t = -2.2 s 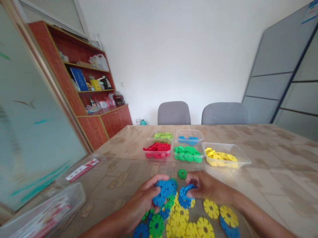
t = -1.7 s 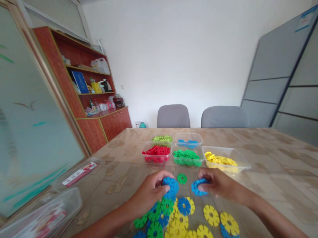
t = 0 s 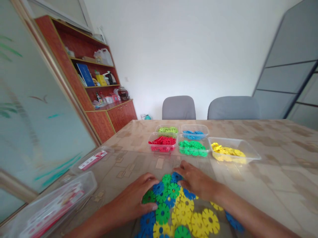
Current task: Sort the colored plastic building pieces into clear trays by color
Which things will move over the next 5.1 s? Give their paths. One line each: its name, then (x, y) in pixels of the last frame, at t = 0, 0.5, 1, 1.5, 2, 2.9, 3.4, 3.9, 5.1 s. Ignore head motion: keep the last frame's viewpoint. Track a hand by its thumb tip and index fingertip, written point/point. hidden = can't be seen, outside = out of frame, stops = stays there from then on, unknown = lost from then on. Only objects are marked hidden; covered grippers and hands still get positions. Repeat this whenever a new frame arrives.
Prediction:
bunch of blue snowflake pieces: (189, 193) (194, 193) (195, 199) (193, 191) (185, 180) (189, 163) hidden hidden hidden
bunch of blue snowflake pieces: (148, 221) (148, 221) (147, 221) (149, 218) (154, 204) hidden hidden hidden hidden
bunch of green snowflake pieces: hidden hidden hidden hidden hidden (150, 199) (150, 199) (153, 197) (169, 178)
bunch of green snowflake pieces: (188, 167) (188, 167) (188, 167) (188, 167) (188, 167) (188, 167) (188, 167) (188, 167) (191, 173)
blue snowflake piece: (235, 223) (235, 223) (235, 223) (235, 223) (235, 223) (235, 223) (235, 221) (235, 219) (227, 214)
left hand: (156, 209)/(162, 186) (159, 187)/(162, 187) (148, 233)/(156, 213) (146, 228)/(151, 216) (155, 210)/(159, 205) (180, 174)/(180, 162) (165, 167)/(169, 163) (151, 210)/(160, 189) (169, 176)/(173, 173)
right hand: (181, 183)/(174, 175) (198, 184)/(195, 187) (199, 203)/(189, 192) (196, 193)/(193, 193) (189, 190)/(183, 181) (188, 160)/(192, 158) (200, 126)/(200, 127) (239, 223)/(222, 193) (189, 172)/(188, 172)

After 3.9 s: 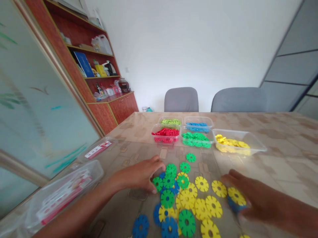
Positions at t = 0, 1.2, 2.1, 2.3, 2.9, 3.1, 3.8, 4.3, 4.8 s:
bunch of green snowflake pieces: (158, 184) (173, 166) (169, 168) (170, 167) (175, 166) (176, 165) hidden hidden hidden
bunch of green snowflake pieces: (191, 157) (194, 163) (190, 185) (190, 185) (184, 164) (182, 165) (202, 128) hidden hidden
blue snowflake piece: (236, 204) (228, 200) stops
left hand: (155, 195)/(164, 176) (173, 164)/(176, 163) (166, 168)/(171, 166) (167, 166)/(170, 165) (178, 163)/(173, 160) (179, 166)/(173, 160) (169, 163)/(171, 159) (160, 194)/(165, 181) (165, 194)/(169, 189)
right hand: (239, 208)/(223, 181) (192, 162)/(191, 162) (200, 191)/(188, 182) (199, 190)/(187, 181) (184, 165)/(186, 163) (182, 167)/(183, 163) (201, 129)/(203, 129) (210, 166)/(205, 165) (205, 184)/(202, 184)

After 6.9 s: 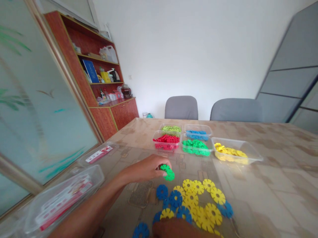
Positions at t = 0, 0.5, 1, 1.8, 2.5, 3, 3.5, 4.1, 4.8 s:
bunch of green snowflake pieces: (167, 173) (188, 137) hidden hidden hidden hidden hidden hidden hidden
bunch of yellow snowflake pieces: hidden hidden hidden hidden (190, 186) (190, 186) (190, 186) (196, 187) (197, 185)
bunch of yellow snowflake pieces: hidden hidden hidden hidden (209, 186) (209, 186) (209, 185) (217, 177) (231, 196)
left hand: (164, 175)/(170, 175) (188, 138)/(191, 137) (188, 142)/(189, 139) (165, 203)/(171, 199) outside/(180, 206) outside/(207, 220) (189, 191)/(190, 182) (194, 189)/(198, 184) (197, 192)/(197, 182)

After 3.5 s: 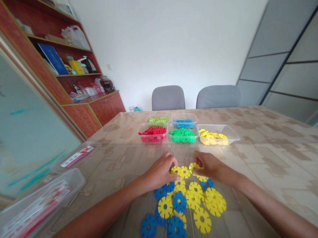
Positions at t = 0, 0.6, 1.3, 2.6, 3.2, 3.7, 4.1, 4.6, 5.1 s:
bunch of yellow snowflake pieces: (177, 173) (183, 173) (184, 171) hidden hidden hidden hidden hidden hidden
bunch of yellow snowflake pieces: (195, 169) (201, 161) (213, 176) hidden hidden hidden hidden hidden hidden
bunch of yellow snowflake pieces: hidden hidden hidden (166, 177) (163, 179) (174, 178) (175, 178) (181, 169) (183, 168)
bunch of yellow snowflake pieces: hidden hidden hidden (213, 197) (214, 198) (198, 186) (199, 191) (196, 175) (197, 166)
left hand: (177, 178)/(177, 169) (181, 175)/(184, 170) (183, 177)/(183, 168) (163, 172)/(168, 166) (164, 183)/(165, 175) (176, 180)/(181, 174) (175, 188)/(177, 177) (183, 176)/(180, 168) (188, 177)/(182, 165)
right hand: (196, 171)/(197, 167) (201, 159)/(203, 159) (216, 179)/(215, 174) (227, 130)/(225, 129) (223, 206)/(207, 192) (206, 195)/(196, 183) (205, 196)/(198, 190) (194, 178)/(197, 177) (196, 167)/(199, 168)

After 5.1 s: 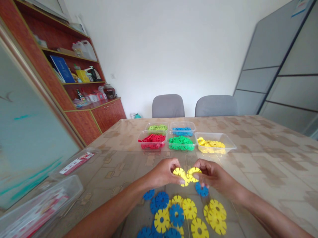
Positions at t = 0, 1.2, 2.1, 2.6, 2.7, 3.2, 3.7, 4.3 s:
bunch of yellow snowflake pieces: (217, 212) (217, 212) (210, 194) (215, 211) (215, 210) (215, 192) (210, 141) hidden
bunch of yellow snowflake pieces: hidden (178, 203) (172, 205) (186, 210) (186, 211) (184, 204) (184, 201) (189, 164)
left hand: (185, 186)/(179, 173) (185, 196)/(187, 189) (174, 207)/(174, 201) (188, 224)/(190, 203) (189, 225)/(188, 204) (182, 210)/(185, 200) (184, 204)/(181, 197) (185, 171)/(181, 168)
right hand: (192, 175)/(196, 176) (223, 157)/(221, 156) (210, 196)/(201, 195) (221, 216)/(203, 200) (221, 216)/(205, 202) (212, 193)/(209, 189) (208, 133)/(212, 135) (190, 166)/(191, 166)

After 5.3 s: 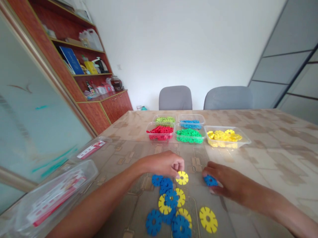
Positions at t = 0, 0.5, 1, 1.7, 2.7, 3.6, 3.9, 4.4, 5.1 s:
blue snowflake piece: (210, 180) (212, 181) (218, 182) (217, 181) (192, 127) hidden hidden hidden hidden
bunch of blue snowflake pieces: (158, 180) (157, 179) (165, 185) (164, 182) (190, 128) hidden hidden hidden hidden
bunch of blue snowflake pieces: hidden hidden hidden (170, 184) (170, 184) (170, 183) (161, 187) (155, 219) (157, 208)
bunch of blue snowflake pieces: (171, 198) (171, 198) (171, 198) (171, 198) (171, 198) (171, 198) (171, 198) (180, 218) (172, 210)
left hand: (178, 179)/(181, 176) (154, 187)/(159, 176) (167, 192)/(170, 180) (163, 183)/(163, 176) (180, 149)/(178, 144) (171, 193)/(175, 180) (160, 192)/(162, 184) (154, 235)/(155, 215) (153, 216)/(158, 206)
right hand: (212, 188)/(204, 181) (216, 188)/(207, 179) (230, 194)/(219, 186) (229, 187)/(219, 178) (190, 125)/(191, 126) (192, 190)/(184, 181) (186, 192)/(179, 184) (193, 221)/(184, 220) (187, 232)/(185, 230)

